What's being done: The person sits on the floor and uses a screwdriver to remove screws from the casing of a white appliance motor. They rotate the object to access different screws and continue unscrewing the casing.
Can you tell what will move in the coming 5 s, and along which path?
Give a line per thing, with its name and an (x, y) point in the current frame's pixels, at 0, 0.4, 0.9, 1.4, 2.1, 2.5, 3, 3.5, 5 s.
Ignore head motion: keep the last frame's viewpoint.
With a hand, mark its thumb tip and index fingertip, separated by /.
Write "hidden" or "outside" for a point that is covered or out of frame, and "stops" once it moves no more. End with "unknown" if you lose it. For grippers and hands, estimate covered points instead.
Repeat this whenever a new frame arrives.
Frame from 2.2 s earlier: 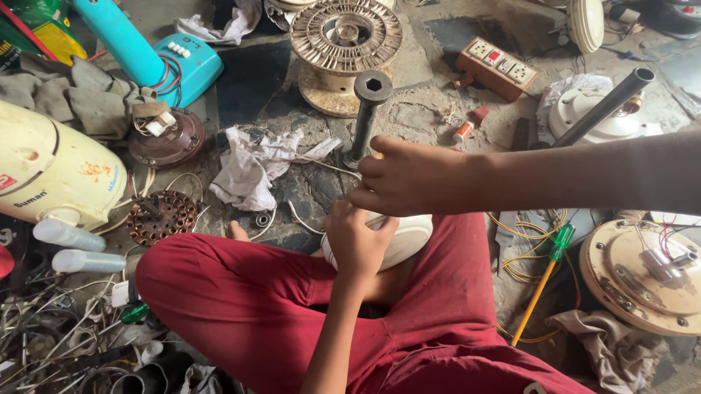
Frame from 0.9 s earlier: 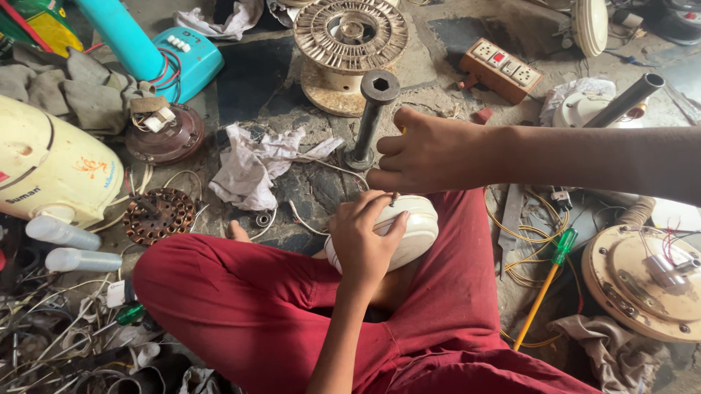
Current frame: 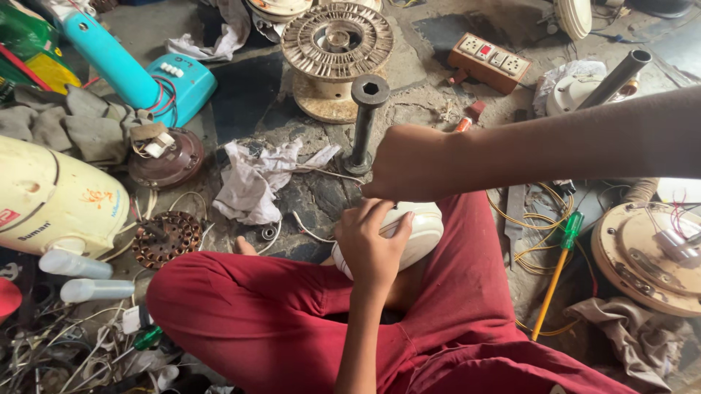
white round fan motor: (396, 238) (398, 237) (397, 237) (407, 228) (399, 237) (383, 239) (370, 249) (357, 259) (354, 263)
small yellow screwdriver: hidden hidden (503, 133) (560, 216) (538, 231) (497, 240) (433, 227) (446, 219) (444, 241)
left hand: (411, 216)/(394, 205) (408, 219)/(395, 203) (423, 249)/(389, 204) (435, 235)/(394, 180) (415, 259)/(400, 208) (389, 273)/(365, 216) (374, 286)/(339, 235) (357, 295)/(324, 246) (352, 303)/(319, 254)
right hand: (398, 191)/(394, 187) (411, 189)/(404, 178) (487, 148)/(449, 153) (584, 188)/(498, 157) (564, 199)/(486, 177) (515, 213)/(452, 201) (439, 208)/(408, 198) (436, 229)/(445, 219) (457, 242)/(460, 218)

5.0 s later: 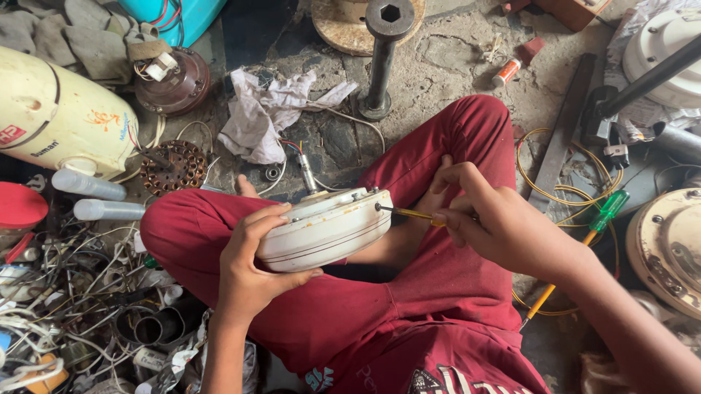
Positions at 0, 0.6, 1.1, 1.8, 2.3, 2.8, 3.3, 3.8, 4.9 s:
white round fan motor: (324, 230) (322, 230) (322, 231) (319, 232) (317, 234) (326, 230) (354, 211) (387, 206) (405, 196)
small yellow screwdriver: (433, 218) (430, 216) (432, 212) (425, 204) (425, 204) (461, 170) (422, 149) (476, 150) (487, 179)
left hand: (319, 270)/(282, 218) (316, 269)/(281, 217) (316, 270)/(281, 218) (316, 270)/(281, 218) (314, 273)/(279, 220) (336, 265)/(308, 212) (365, 240)/(343, 180) (371, 242)/(335, 193) (416, 214)/(380, 174)
right hand: (447, 221)/(457, 193) (444, 216)/(441, 179) (438, 226)/(431, 187) (447, 208)/(421, 199) (451, 209)/(441, 185) (470, 184)/(466, 150) (427, 154)/(436, 139) (475, 156)/(476, 151) (492, 197)/(484, 159)

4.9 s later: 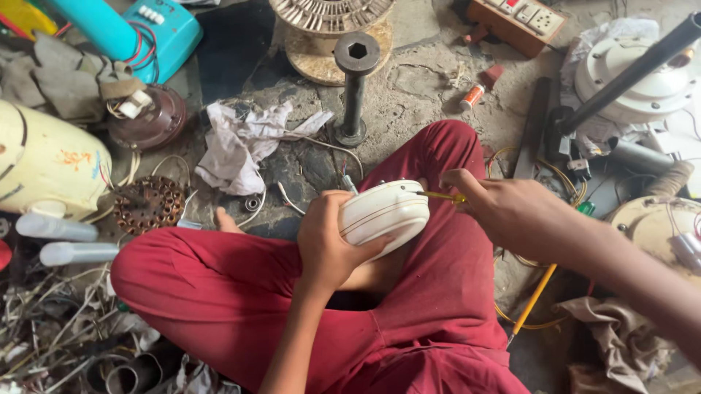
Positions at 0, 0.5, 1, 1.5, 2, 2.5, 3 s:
small yellow screwdriver: (455, 198) (453, 188) (452, 186) (449, 185) (439, 180) (434, 190) (412, 174)
left hand: (392, 235)/(356, 199) (395, 241)/(358, 202) (395, 242)/(359, 205) (396, 244)/(360, 206) (395, 247)/(360, 208) (391, 258)/(357, 209) (365, 268)/(332, 195)
right hand: (461, 215)/(450, 180) (472, 195)/(453, 173) (478, 189)/(452, 170) (477, 184)/(454, 167) (459, 186)/(427, 167) (445, 188)/(441, 178) (405, 176)/(416, 157)

